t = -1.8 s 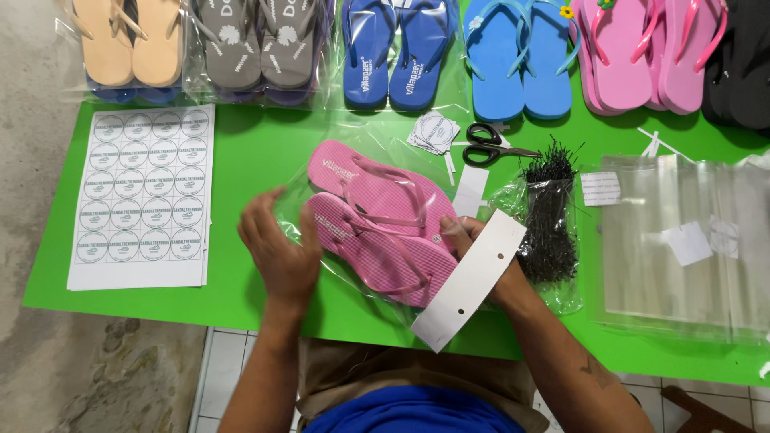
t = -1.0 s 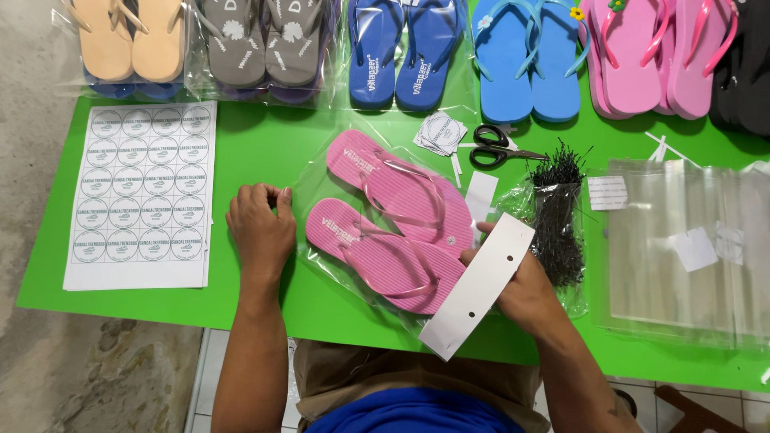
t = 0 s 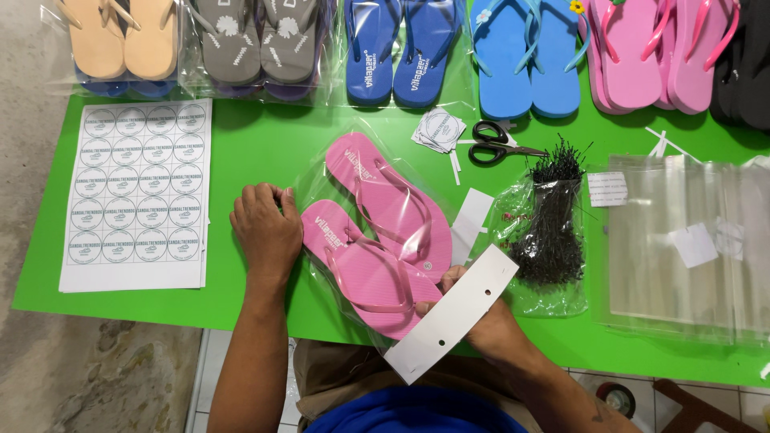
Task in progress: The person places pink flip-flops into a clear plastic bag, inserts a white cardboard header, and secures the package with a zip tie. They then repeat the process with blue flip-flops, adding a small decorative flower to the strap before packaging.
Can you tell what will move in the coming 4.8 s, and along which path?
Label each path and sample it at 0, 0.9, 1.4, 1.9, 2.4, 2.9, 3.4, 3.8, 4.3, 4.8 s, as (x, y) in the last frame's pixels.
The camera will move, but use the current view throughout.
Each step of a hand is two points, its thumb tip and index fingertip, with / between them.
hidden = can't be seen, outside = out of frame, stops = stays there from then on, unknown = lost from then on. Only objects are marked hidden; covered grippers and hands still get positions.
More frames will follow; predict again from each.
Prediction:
pink flip-flop: (372, 269) (358, 259) (352, 258) (352, 258) (354, 253) (345, 245) (339, 237) (339, 237) (336, 235) (344, 240)
clear plastic bag with white header: (397, 250) (384, 242) (382, 242) (380, 243) (383, 242) (380, 242) (379, 240) (376, 239) (374, 237) (382, 236)
left hand: (291, 193)/(279, 199) (447, 390)/(420, 352) (413, 353)/(421, 352) (412, 352)/(419, 349) (417, 354)/(422, 354) (424, 359)/(428, 358) (417, 358)/(403, 334) (252, 223)/(231, 218) (253, 191)/(243, 197) (348, 120)/(329, 133)
right hand: (418, 310)/(450, 302) (439, 317)/(432, 284) (439, 292)/(440, 283) (430, 309)/(424, 288) (432, 287)/(432, 273) (426, 317)/(419, 298) (454, 307)/(439, 290) (421, 368)/(418, 363) (401, 358)/(400, 366) (417, 342)/(414, 353)

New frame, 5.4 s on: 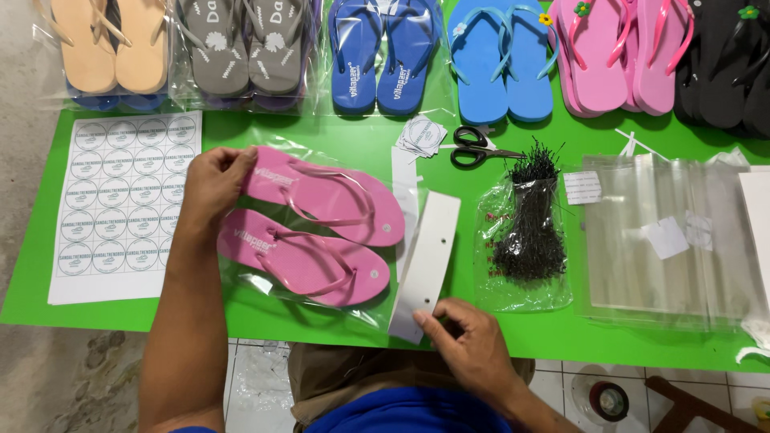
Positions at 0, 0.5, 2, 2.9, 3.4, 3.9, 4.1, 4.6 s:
pink flip-flop: (325, 197) (314, 195) (298, 196) stops
clear plastic bag with white header: (337, 233) (333, 229) (321, 229) stops
small square logo label: hidden hidden hidden (460, 120) (479, 220) (481, 276) (484, 296) (456, 253)
left hand: (253, 151)/(253, 162) (264, 170)/(239, 156) (432, 148)/(447, 126) (451, 110)/(443, 96) (457, 226)/(451, 207) (460, 280)/(454, 258) (467, 306)/(457, 281) (372, 299)/(342, 281)
right hand: (419, 317)/(430, 327) (433, 282)/(455, 271) (448, 306)/(454, 303) (456, 305)/(457, 304) (481, 298)/(473, 294) (495, 304)/(489, 290) (487, 302)/(487, 307) (470, 257)/(465, 267)

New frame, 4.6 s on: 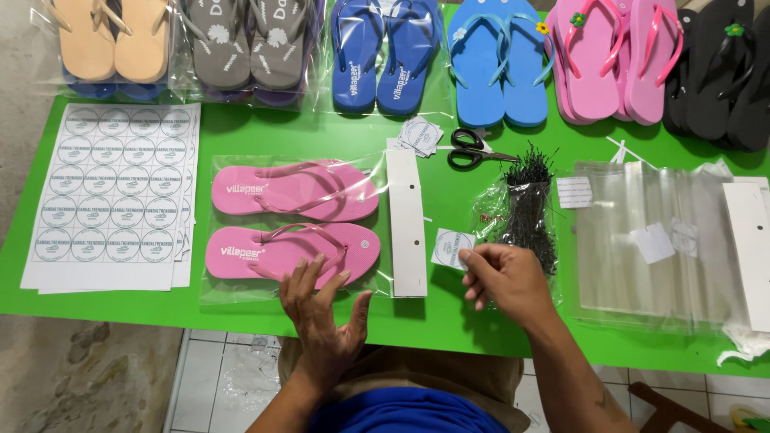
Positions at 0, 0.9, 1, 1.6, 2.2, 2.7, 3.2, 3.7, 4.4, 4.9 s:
pink flip-flop: (295, 191) (295, 191) (295, 191) (295, 191) (295, 191) (310, 192) (304, 205) (328, 269) (338, 279) (345, 288)
pink flip-flop: (292, 254) (292, 254) (292, 254) (292, 254) (292, 254) (312, 257) (315, 269) (396, 273) (405, 271) (405, 271)
clear plastic bag with white header: (315, 227) (315, 227) (315, 227) (314, 230) (322, 230) (330, 227) (327, 229) (364, 257) (372, 257) (372, 262)
small square logo label: (452, 249) (353, 222) (351, 222) (351, 225) (351, 225) (356, 220) (352, 219) (365, 214) stops
left hand: (370, 290)/(343, 271) (363, 286)/(340, 268) (364, 287)/(343, 269) (370, 282)/(350, 252) (374, 283)/(339, 249) (275, 185)/(237, 153) (265, 201)/(236, 197) (304, 285)/(297, 295) (353, 169)/(334, 150) (437, 148)/(423, 148)
right hand: (466, 255)/(460, 265) (365, 224)/(377, 229) (363, 225)/(380, 235) (406, 214)/(409, 233) (404, 214)/(427, 227) (415, 215)/(437, 203) (430, 260)/(432, 203) (432, 206)/(435, 194) (465, 268)/(462, 275) (461, 352)/(458, 363)

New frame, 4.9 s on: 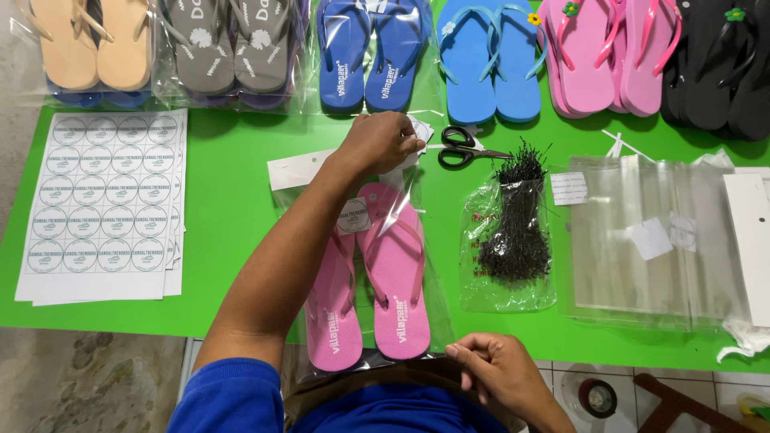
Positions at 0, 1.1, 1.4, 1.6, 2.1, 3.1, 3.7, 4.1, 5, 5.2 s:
pink flip-flop: (336, 289) (329, 279) (323, 262) (323, 261) (323, 264) (330, 261) (333, 258) (333, 263) (332, 257) (333, 256)
pink flip-flop: (395, 271) (396, 268) (387, 249) (387, 248) (386, 253) (396, 258) (404, 258) (403, 261) (401, 251) (401, 250)
clear plastic bag with white header: (363, 261) (363, 257) (355, 239) (355, 239) (355, 243) (365, 244) (370, 243) (371, 245) (369, 238) (370, 238)
small square logo label: (353, 216) (355, 215) (346, 199) (347, 198) (349, 202) (365, 201) (369, 204) (370, 206) (367, 200) (366, 200)
left hand: (424, 144)/(409, 144) (279, 164)/(276, 175) (269, 151)/(266, 166) (272, 153)/(270, 170) (280, 160)/(279, 172) (303, 150)/(303, 152) (321, 156)/(327, 154) (303, 142)/(325, 157) (297, 138)/(321, 145) (297, 140)/(321, 148)
right hand: (453, 350)/(450, 361) (328, 384)/(316, 393) (331, 378)/(324, 392) (328, 366)/(316, 374) (314, 361)/(307, 372) (434, 159)/(452, 141) (434, 150)/(423, 154) (446, 142)/(429, 148) (423, 156)/(413, 169) (431, 149)/(419, 161)

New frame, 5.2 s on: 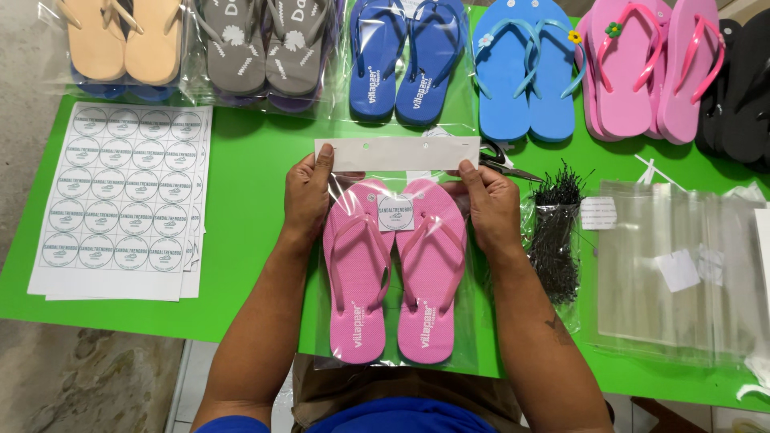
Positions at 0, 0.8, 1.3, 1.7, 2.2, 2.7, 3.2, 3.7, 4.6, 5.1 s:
pink flip-flop: (359, 269) (357, 262) (356, 263) (355, 261) (353, 251) (353, 251) (355, 251) (358, 258) (353, 255) (351, 262)
pink flip-flop: (431, 269) (429, 264) (428, 264) (422, 261) (420, 261) (420, 261) (426, 253) (428, 260) (422, 256) (421, 263)
clear plastic bag with white header: (396, 253) (394, 246) (393, 247) (388, 245) (386, 250) (386, 250) (390, 235) (395, 246) (388, 240) (387, 249)
small square logo label: (395, 213) (395, 205) (394, 206) (385, 201) (384, 208) (384, 208) (391, 192) (395, 202) (388, 199) (387, 204)
left hand: (327, 147)/(350, 155) (342, 156)/(351, 159) (341, 156)/(348, 159) (333, 151)/(310, 131) (373, 299)/(353, 249) (367, 263)/(336, 210) (338, 136)/(337, 137) (364, 165)/(356, 149) (310, 130)/(320, 135) (316, 271)/(291, 273)
right hand: (466, 166)/(450, 175) (470, 162)/(451, 170) (468, 167)/(453, 168) (484, 160)/(492, 144) (399, 332)/(416, 273) (428, 287)/(449, 233) (450, 152)/(456, 145) (430, 167)/(437, 151) (462, 144)/(467, 141) (487, 322)/(485, 315)

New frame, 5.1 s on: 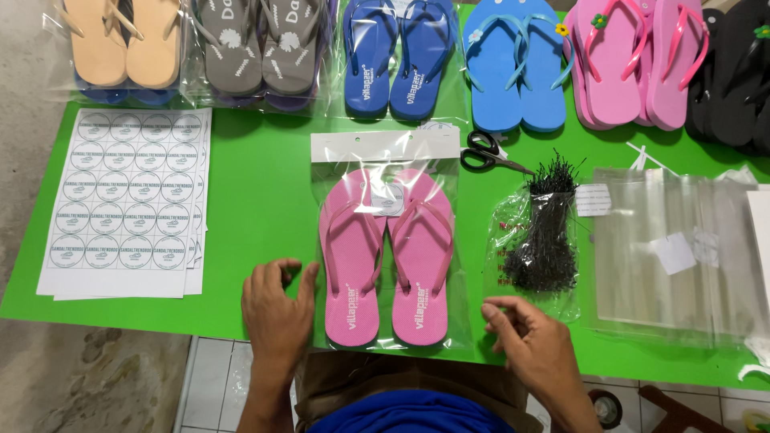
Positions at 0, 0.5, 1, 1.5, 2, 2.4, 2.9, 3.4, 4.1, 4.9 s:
pink flip-flop: (353, 255) (352, 292) (346, 313) (411, 141) (392, 20) (378, 18) stops
pink flip-flop: (421, 255) (424, 292) (418, 315) (489, 160) (460, 27) (439, 23) stops
clear plastic bag with white header: (387, 242) (390, 278) (384, 295) (457, 128) (431, 4) (411, 5) (408, 14) stops
small square logo label: (386, 198) (389, 233) (385, 252) (475, 85) outside outside stops
white cardboard strip: hidden hidden hidden (421, 254) (421, 254) (421, 254) (421, 254) (411, 252) (432, 227) (438, 222)
thin white paper scrap: hidden hidden hidden hidden (380, 193) (380, 193) (380, 193) (380, 193) (390, 194) (416, 163)
left hand: (318, 265)/(294, 267) (314, 342)/(307, 355) (344, 388)/(332, 360) (389, 224)/(379, 195) (378, 93)/(370, 76) (366, 85)/(362, 86) (355, 104)/(352, 117) (373, 117)/(367, 127) (378, 204)/(377, 188) (399, 155)/(398, 146)
right hand: (487, 310)/(485, 305) (458, 378)/(454, 382) (426, 396)/(415, 383) (474, 241)/(472, 228) (453, 102)/(453, 90) (441, 85)/(441, 82) (407, 216)/(413, 186) (402, 239)/(412, 195) (429, 211)/(447, 181) (434, 202)/(447, 180)

